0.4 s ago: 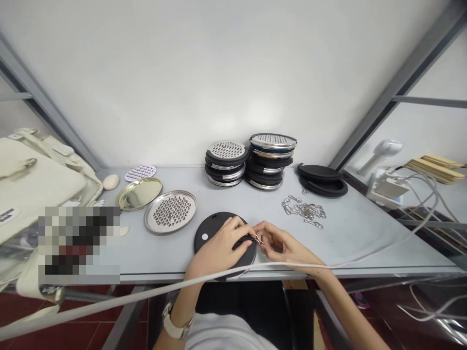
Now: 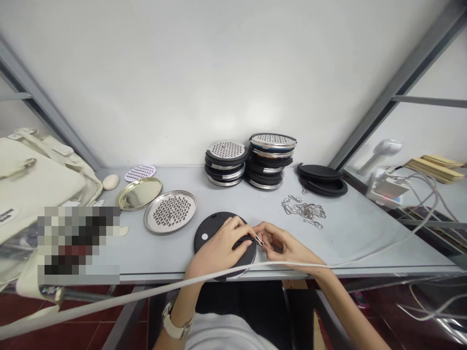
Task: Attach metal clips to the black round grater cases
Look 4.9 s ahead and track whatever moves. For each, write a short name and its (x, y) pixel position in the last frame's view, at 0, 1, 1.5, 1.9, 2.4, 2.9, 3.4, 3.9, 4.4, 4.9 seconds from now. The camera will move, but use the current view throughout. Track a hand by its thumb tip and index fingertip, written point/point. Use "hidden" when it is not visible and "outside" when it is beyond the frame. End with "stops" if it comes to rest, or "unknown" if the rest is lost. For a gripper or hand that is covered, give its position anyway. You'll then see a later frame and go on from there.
right hand: (266, 252)/(255, 239) (265, 252)/(255, 238) (266, 254)/(255, 238) (266, 254)/(254, 236) (267, 254)/(254, 237) (266, 254)/(255, 238) (259, 248)/(254, 236) (258, 247)/(254, 238) (261, 240)/(252, 235) (257, 242)/(252, 236)

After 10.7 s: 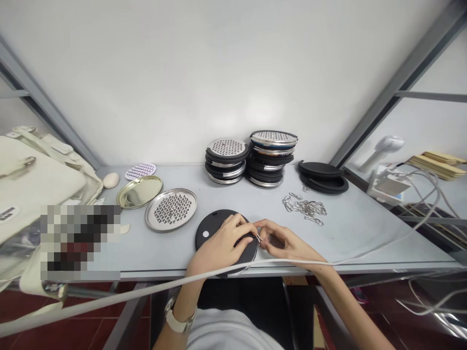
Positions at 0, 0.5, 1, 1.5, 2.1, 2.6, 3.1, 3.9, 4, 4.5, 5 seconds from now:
right hand: (261, 243)/(251, 229) (263, 245)/(254, 232) (260, 245)/(256, 238) (259, 245)/(255, 235) (258, 244)/(254, 235) (258, 236)/(257, 239) stops

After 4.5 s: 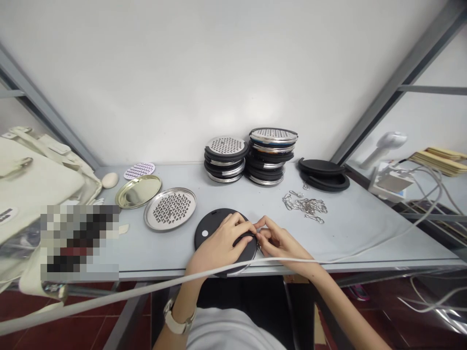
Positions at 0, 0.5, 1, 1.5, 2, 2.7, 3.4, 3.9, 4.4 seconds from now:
right hand: (257, 234)/(256, 236) (257, 234)/(255, 235) (257, 232)/(255, 235) (256, 232)/(253, 232) (257, 234)/(258, 236) (257, 236)/(258, 238) (259, 247)/(258, 236) (261, 246)/(258, 237) (256, 241)/(258, 237)

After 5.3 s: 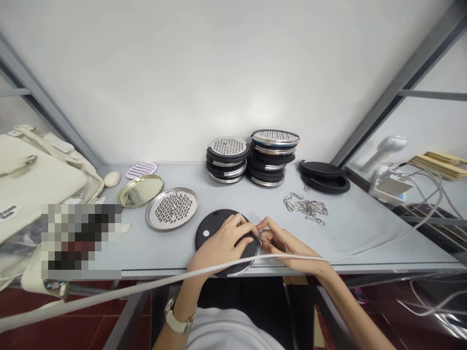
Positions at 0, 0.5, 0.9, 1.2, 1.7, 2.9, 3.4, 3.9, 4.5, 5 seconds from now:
left hand: (251, 238)/(260, 238) (250, 237)/(262, 237) (249, 236)/(262, 238) (251, 237)/(262, 239) (251, 237)/(259, 236) (252, 237)/(255, 233) (250, 240)/(252, 233) (248, 238)/(244, 235) stops
right hand: (261, 242)/(258, 236) (262, 243)/(252, 229) stops

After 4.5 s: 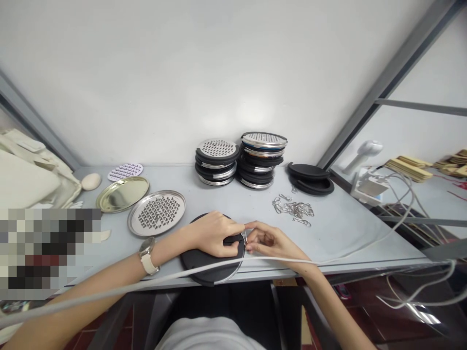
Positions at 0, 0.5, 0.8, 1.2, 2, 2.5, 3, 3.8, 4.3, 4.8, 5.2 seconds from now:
left hand: (236, 243)/(232, 240) (236, 243)/(233, 240) (237, 243)/(234, 240) (236, 243)/(232, 240) (237, 244)/(234, 241) (237, 244)/(233, 241) (239, 232)/(242, 229) (242, 232)/(243, 234) stops
right hand: (248, 245)/(241, 230) (248, 247)/(240, 233) (247, 247)/(240, 231) (246, 245)/(240, 231) (246, 247)/(243, 237) (246, 245)/(244, 240) (246, 247)/(247, 245) (245, 247)/(245, 238) (247, 238)/(251, 246) (246, 243)/(247, 235) (246, 245)/(245, 232)

